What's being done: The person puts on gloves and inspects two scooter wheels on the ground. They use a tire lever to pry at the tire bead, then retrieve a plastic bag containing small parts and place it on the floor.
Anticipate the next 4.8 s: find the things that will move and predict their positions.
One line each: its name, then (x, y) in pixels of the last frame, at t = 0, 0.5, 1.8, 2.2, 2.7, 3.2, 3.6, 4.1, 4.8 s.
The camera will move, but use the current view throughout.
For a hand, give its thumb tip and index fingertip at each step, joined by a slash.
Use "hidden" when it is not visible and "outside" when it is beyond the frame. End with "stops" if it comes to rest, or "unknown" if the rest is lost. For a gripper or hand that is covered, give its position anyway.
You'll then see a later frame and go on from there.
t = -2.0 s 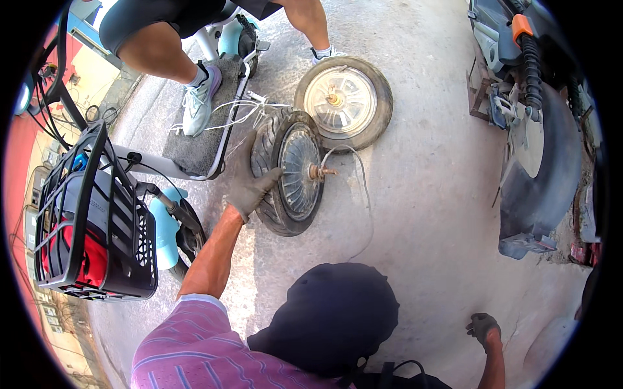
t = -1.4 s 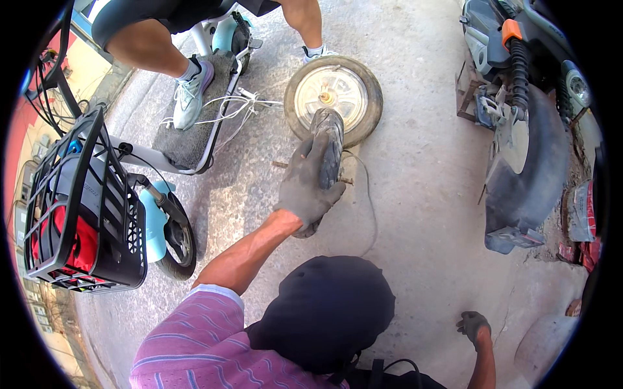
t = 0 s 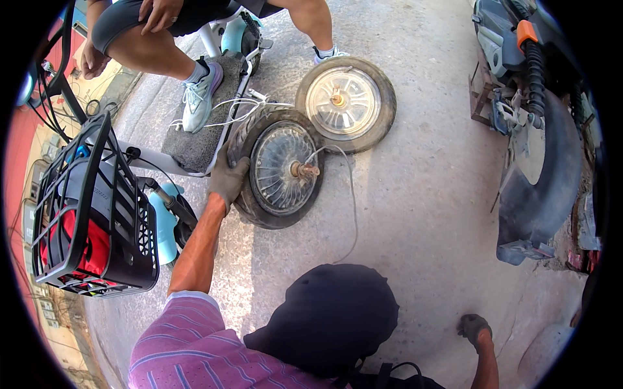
black scooter wheel with dark hub motor and cable: (277, 167) (269, 177) (264, 199) (266, 207) stops
left hand: (246, 159)/(228, 141) (237, 174)/(213, 164) (223, 205)/(210, 202) (360, 181)/(362, 170) (471, 316)/(474, 309) (470, 326)/(470, 320) (481, 317)/(474, 319) (425, 266)/(419, 266) (304, 129)/(298, 133)
right hand: (467, 319)/(463, 320) (467, 318)/(461, 323) (470, 309)/(471, 310) (473, 303)/(475, 302) (452, 302)/(461, 297) (434, 309)/(447, 294) (430, 312)/(433, 310) (473, 304)/(471, 306) (461, 312)/(460, 316)

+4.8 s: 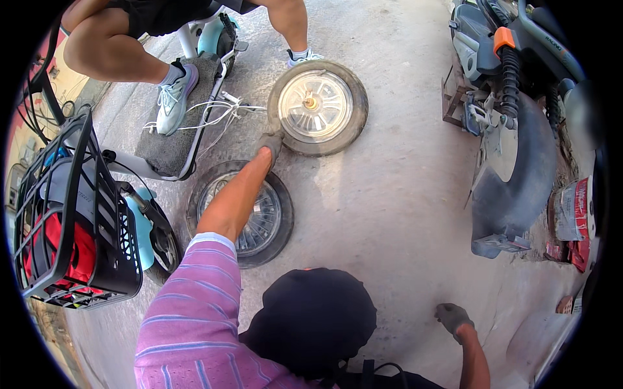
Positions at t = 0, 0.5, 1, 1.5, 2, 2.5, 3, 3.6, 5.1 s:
dusty scooter wheel with silver hub: (317, 107) (317, 107) (330, 106) (340, 106) (363, 121) (354, 145) (373, 167) (389, 206) (407, 211)
left hand: (288, 135)/(282, 138) (281, 111)/(281, 118) (304, 102)/(306, 109) (320, 107)/(298, 101) (371, 164)/(334, 123) (377, 188)/(377, 176) (347, 180)/(354, 142) (367, 195)/(349, 161) (405, 202)/(389, 161)
right hand: (443, 311)/(442, 314) (457, 317)/(456, 323) (451, 333)/(449, 339) (453, 317)/(450, 322) (440, 265)/(440, 262) (382, 169)/(407, 130) (398, 197)/(420, 161) (420, 200)/(441, 176) (411, 226)/(392, 243)

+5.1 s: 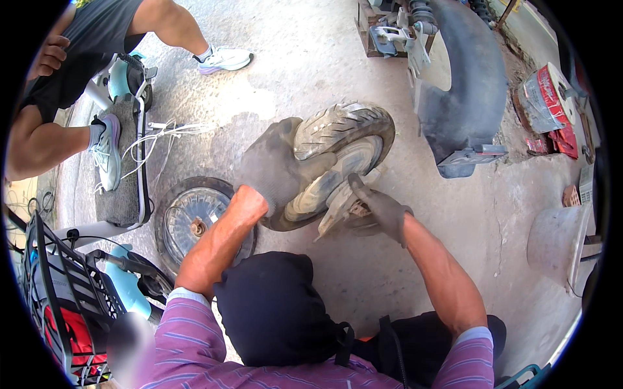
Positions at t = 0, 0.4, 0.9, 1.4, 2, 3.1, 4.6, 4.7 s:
dusty scooter wheel with silver hub: (329, 167) (329, 163) (333, 161) (334, 161) (327, 152) (359, 162) (310, 146) (309, 147)
white plastic tool bucket: (562, 248) (562, 248) (562, 248) (562, 248) (562, 248) (562, 248) (559, 265) (559, 265)
left hand: (328, 157)/(295, 122) (324, 145)/(291, 119) (325, 139)/(293, 114) (330, 141)/(297, 116) (330, 100)/(300, 90) (370, 123)/(350, 87) (277, 100)/(263, 75) (275, 100)/(261, 76)
right hand: (353, 176)/(345, 199) (344, 174)/(344, 187) (363, 186)/(368, 198) (362, 210)/(367, 201) (369, 181)/(384, 167) (355, 173)/(383, 120) (518, 298)/(523, 304) (519, 297)/(524, 303)

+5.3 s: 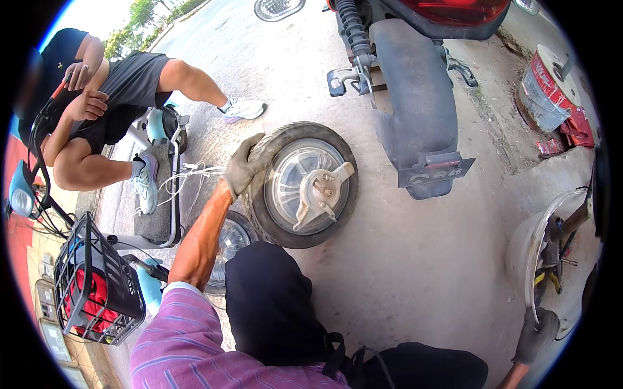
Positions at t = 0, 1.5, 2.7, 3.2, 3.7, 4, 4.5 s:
dusty scooter wheel with silver hub: (302, 185) (292, 173) (320, 167) (312, 167) (318, 200) (324, 198) (325, 198)
white plastic tool bucket: (547, 255) (424, 263) stops
left hand: (269, 159)/(259, 135) (295, 153)/(289, 142) (301, 167)/(296, 123) (277, 176)/(269, 141) (274, 173)/(280, 172) (277, 171)/(284, 168) (283, 182)/(281, 167)
right hand: (533, 317)/(538, 317) (294, 210)/(302, 159) (347, 187)/(360, 140) (353, 191)/(367, 158) (348, 174)/(367, 158) (367, 159)/(374, 153) (368, 156)/(374, 149)

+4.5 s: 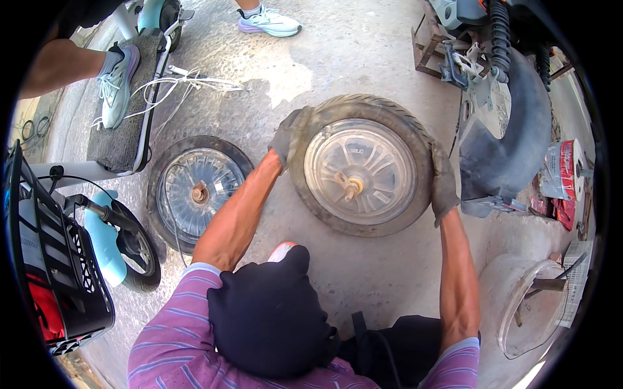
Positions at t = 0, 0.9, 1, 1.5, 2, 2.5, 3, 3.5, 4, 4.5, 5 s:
left hand: (312, 128)/(311, 108) (306, 109)/(313, 113) (305, 109)/(314, 113) (312, 114)/(318, 113) (312, 130)/(307, 121) (155, 173)/(143, 178) (163, 217)/(152, 198) (162, 212)/(154, 190) (161, 208)/(156, 189) (163, 192)/(159, 195) (159, 194)/(156, 198)
right hand: (434, 149)/(431, 139) (436, 149)/(430, 140) (435, 149)/(431, 139) (435, 148)/(432, 137) (428, 142)/(434, 135) (429, 146)/(437, 140) (430, 144)/(436, 136) (432, 144)/(439, 137) (432, 146)/(440, 140) (423, 146)/(435, 139) (417, 149)/(430, 139)

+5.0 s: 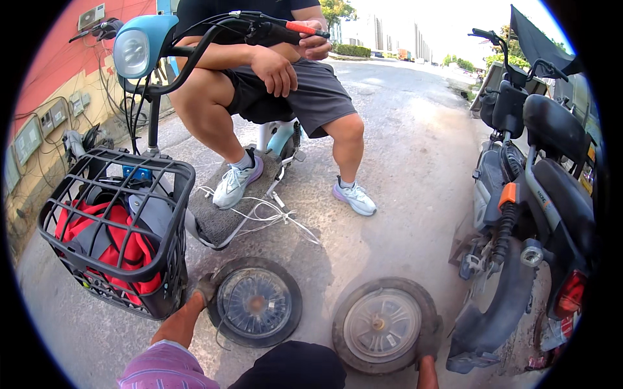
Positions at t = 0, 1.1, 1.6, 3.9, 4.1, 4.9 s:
black scooter wheel with dark hub motor and cable: (255, 301) (271, 303) stops
left hand: (224, 275)/(216, 275) (285, 297)/(293, 293) (330, 314)/(340, 313) outside/(475, 378) outside/(509, 388) (543, 320)/(536, 338)
right hand: (427, 323)/(441, 317) (432, 335)/(431, 339) outside unknown

